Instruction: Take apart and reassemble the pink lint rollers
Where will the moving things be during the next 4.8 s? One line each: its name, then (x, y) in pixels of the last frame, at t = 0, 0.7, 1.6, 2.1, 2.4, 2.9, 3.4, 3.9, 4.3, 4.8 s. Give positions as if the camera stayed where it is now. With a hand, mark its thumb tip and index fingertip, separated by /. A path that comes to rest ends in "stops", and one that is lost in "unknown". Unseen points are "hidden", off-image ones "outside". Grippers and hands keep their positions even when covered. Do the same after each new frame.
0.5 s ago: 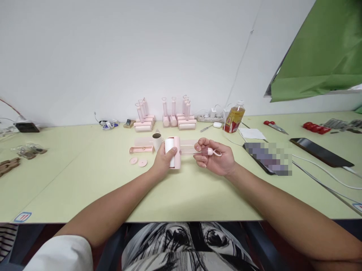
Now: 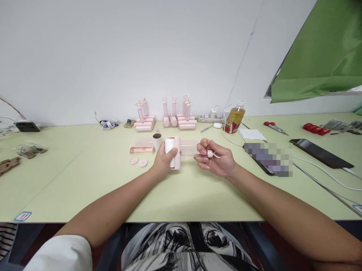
pink lint roller: (178, 153) (179, 152) (175, 153) (186, 152) stops
translucent pink roller cover: (189, 144) (189, 144) (189, 144) (193, 140) (195, 139) (199, 136) (192, 140) stops
left hand: (177, 147)/(174, 144) (166, 138)/(184, 146) (185, 161)/(185, 148) (188, 157)/(182, 160) (186, 155)/(183, 159) (186, 155)/(182, 160) (187, 157)/(182, 162) stops
right hand: (208, 141)/(206, 147) (221, 130)/(199, 138) (190, 152)/(193, 158) (195, 153)/(192, 147) (195, 154)/(191, 144) (207, 135)/(209, 137) (200, 139)/(202, 141) (198, 143)/(199, 144) (198, 145)/(198, 144) (202, 147)/(197, 138)

